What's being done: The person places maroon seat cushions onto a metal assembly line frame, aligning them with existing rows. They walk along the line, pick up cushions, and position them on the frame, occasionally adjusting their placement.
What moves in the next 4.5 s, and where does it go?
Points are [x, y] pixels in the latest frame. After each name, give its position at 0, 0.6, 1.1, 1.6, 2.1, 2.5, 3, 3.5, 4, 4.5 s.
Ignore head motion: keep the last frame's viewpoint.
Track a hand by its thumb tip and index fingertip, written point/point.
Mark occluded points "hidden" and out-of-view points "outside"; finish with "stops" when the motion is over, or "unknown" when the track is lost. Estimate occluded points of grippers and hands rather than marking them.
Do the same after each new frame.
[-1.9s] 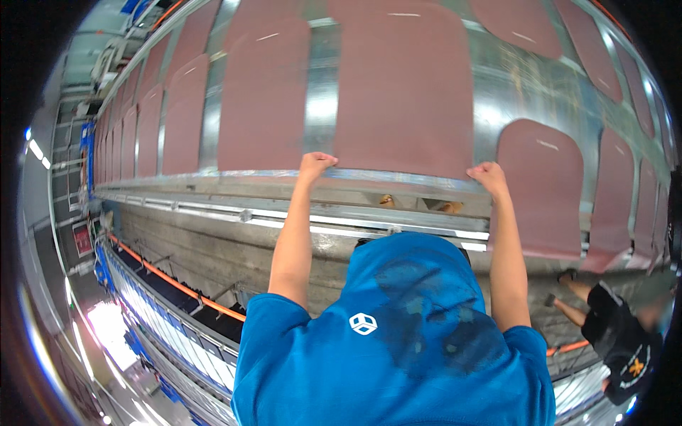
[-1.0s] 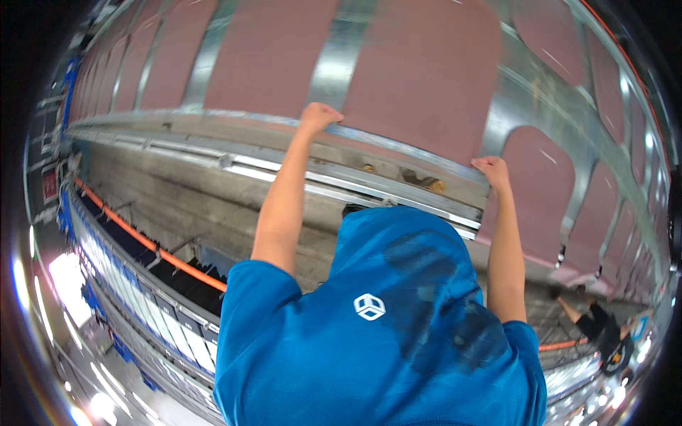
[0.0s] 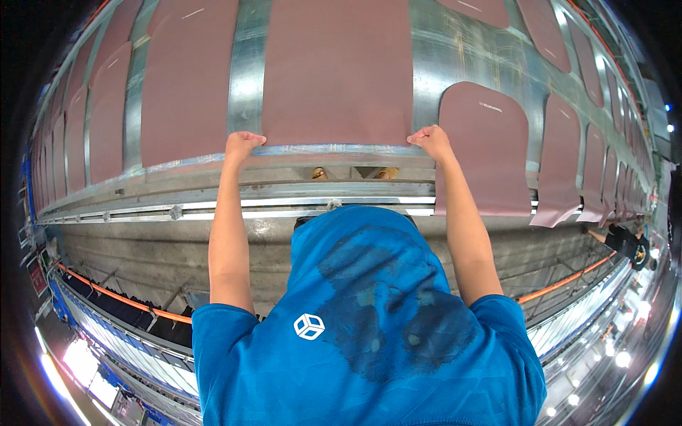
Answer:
maroon seat cushion panel: [339, 66] [339, 61] [336, 65] [339, 58] [339, 62] [338, 58] [340, 65] [340, 70] [340, 55] [338, 45]
left hand: [264, 139]/[259, 142] [272, 136]/[262, 137] [264, 138]/[257, 140] [261, 136]/[253, 140] [260, 139]/[253, 141] [269, 136]/[259, 140] [270, 136]/[261, 139] [268, 136]/[259, 140] [273, 134]/[257, 117] [323, 128]/[311, 99]
right hand: [409, 140]/[416, 141] [413, 139]/[420, 142] [407, 138]/[417, 140] [404, 139]/[413, 139] [401, 138]/[410, 138] [411, 138]/[420, 139] [413, 136]/[422, 138] [410, 138]/[420, 140] [408, 132]/[420, 124] [344, 131]/[350, 104]

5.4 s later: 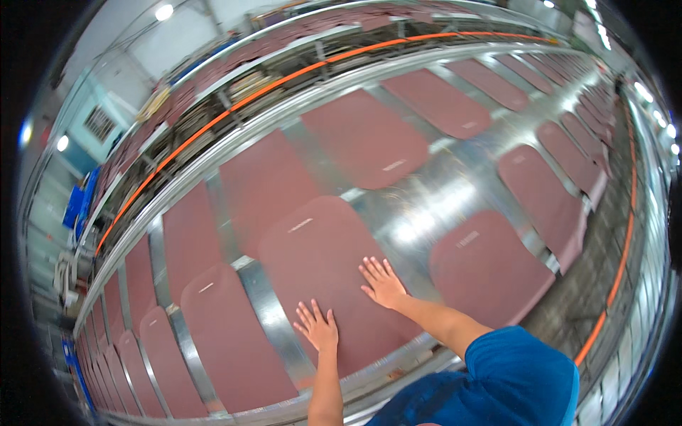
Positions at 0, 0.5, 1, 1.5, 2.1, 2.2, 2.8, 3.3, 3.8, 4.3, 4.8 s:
left hand: [330, 310]/[312, 300] [344, 345]/[325, 335] [401, 325]/[374, 324] [396, 322]/[371, 326] [406, 206]/[388, 200] [411, 161]/[397, 150] [387, 170]/[374, 160] [383, 172]/[369, 164] [382, 174]/[368, 166] [432, 247]/[412, 243] [455, 352]/[444, 357]
right hand: [364, 286]/[363, 264] [413, 355]/[416, 333] [467, 348]/[459, 339] [498, 214]/[499, 203] [494, 217]/[495, 205] [494, 217]/[495, 205] [500, 213]/[500, 200] [503, 210]/[503, 197] [501, 212]/[502, 200] [492, 213]/[493, 200] [523, 269]/[523, 258]

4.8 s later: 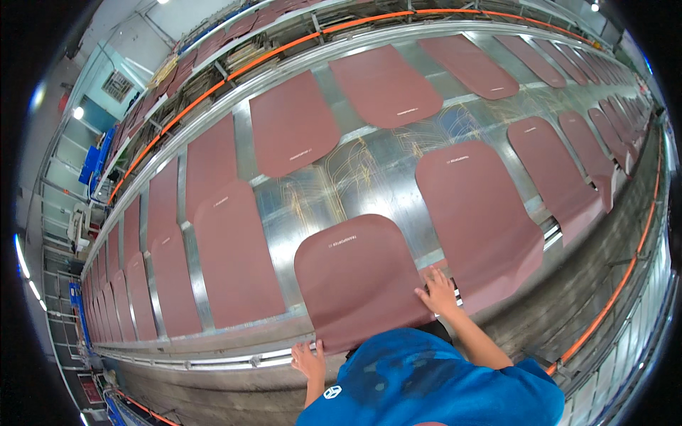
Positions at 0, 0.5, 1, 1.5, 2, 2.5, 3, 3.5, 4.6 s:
maroon seat cushion panel: [360, 282] [362, 291] [293, 167] [325, 180] [338, 204] [344, 215] [344, 216] [345, 224] [353, 241]
left hand: [319, 342]/[310, 342] [322, 356]/[321, 347] [208, 214]/[194, 197] [258, 198]/[252, 194] [297, 264]/[294, 265] [304, 285]/[301, 288] [304, 290]/[301, 292] [308, 297]/[304, 299] [312, 296]/[309, 299]
right hand: [419, 289]/[425, 276] [426, 328]/[426, 315] [375, 115]/[380, 90] [368, 141]/[377, 133] [401, 226]/[406, 223] [412, 249]/[421, 249] [412, 253]/[419, 252] [416, 258]/[425, 255] [421, 256]/[431, 254]

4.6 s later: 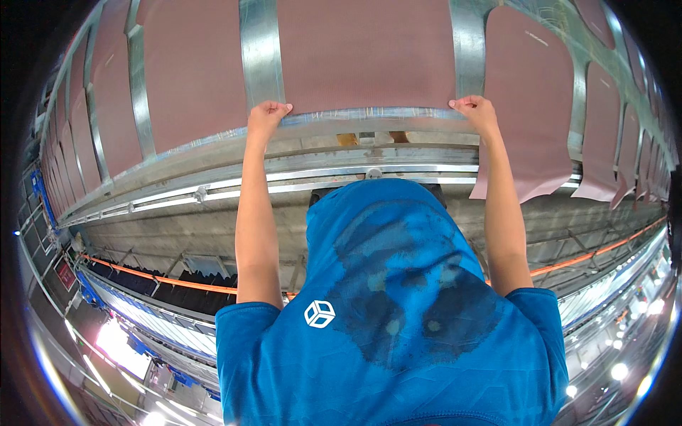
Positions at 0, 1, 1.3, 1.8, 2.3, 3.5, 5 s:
maroon seat cushion panel: [368, 48] [361, 43] [363, 38] [366, 15] [373, 9] [368, 56] [361, 44]

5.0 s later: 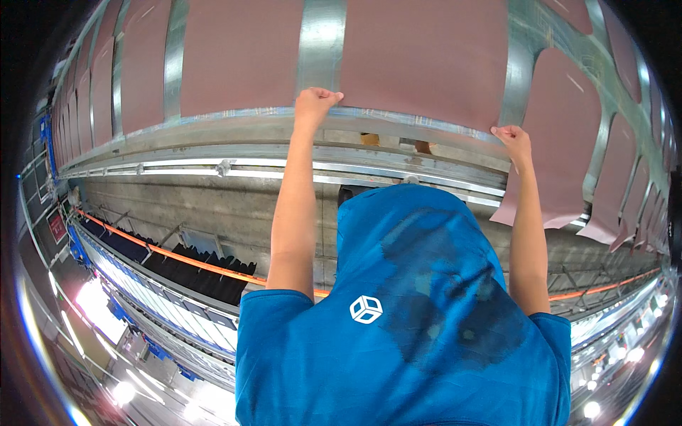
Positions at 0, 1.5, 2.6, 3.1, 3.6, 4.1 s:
maroon seat cushion panel: [424, 53] [435, 25] [432, 20] stops
maroon seat cushion panel: [561, 136] [561, 136] [561, 136] [561, 136] [541, 139] [545, 153]
left hand: [344, 95]/[332, 99] [332, 102]/[317, 110] [401, 73]/[395, 45] [381, 103]/[375, 75] [433, 193]/[426, 178] [501, 191]/[494, 185]
right hand: [494, 129]/[500, 133] [485, 135]/[490, 142] [464, 60]/[482, 41] [456, 135]/[474, 118] [543, 223]/[548, 227] [559, 229]/[556, 226]

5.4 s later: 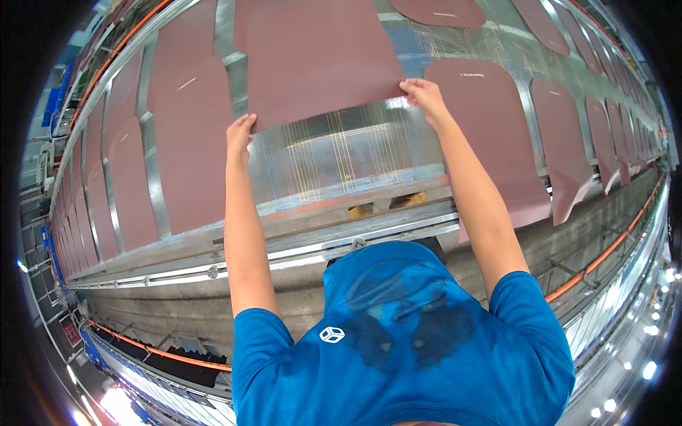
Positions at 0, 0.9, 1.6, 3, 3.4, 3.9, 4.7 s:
maroon seat cushion panel: [320, 59] [328, 103] [329, 111] [337, 128] [338, 127] stops
left hand: [254, 115]/[254, 115] [274, 185]/[269, 188] [276, 188]/[271, 190] [285, 193]/[278, 197] [282, 190]/[277, 194] [285, 190]/[280, 194] [287, 190]/[285, 193]
right hand: [401, 83]/[400, 85] [405, 159]/[412, 162] [407, 162]/[414, 163] [417, 163]/[424, 162] stops

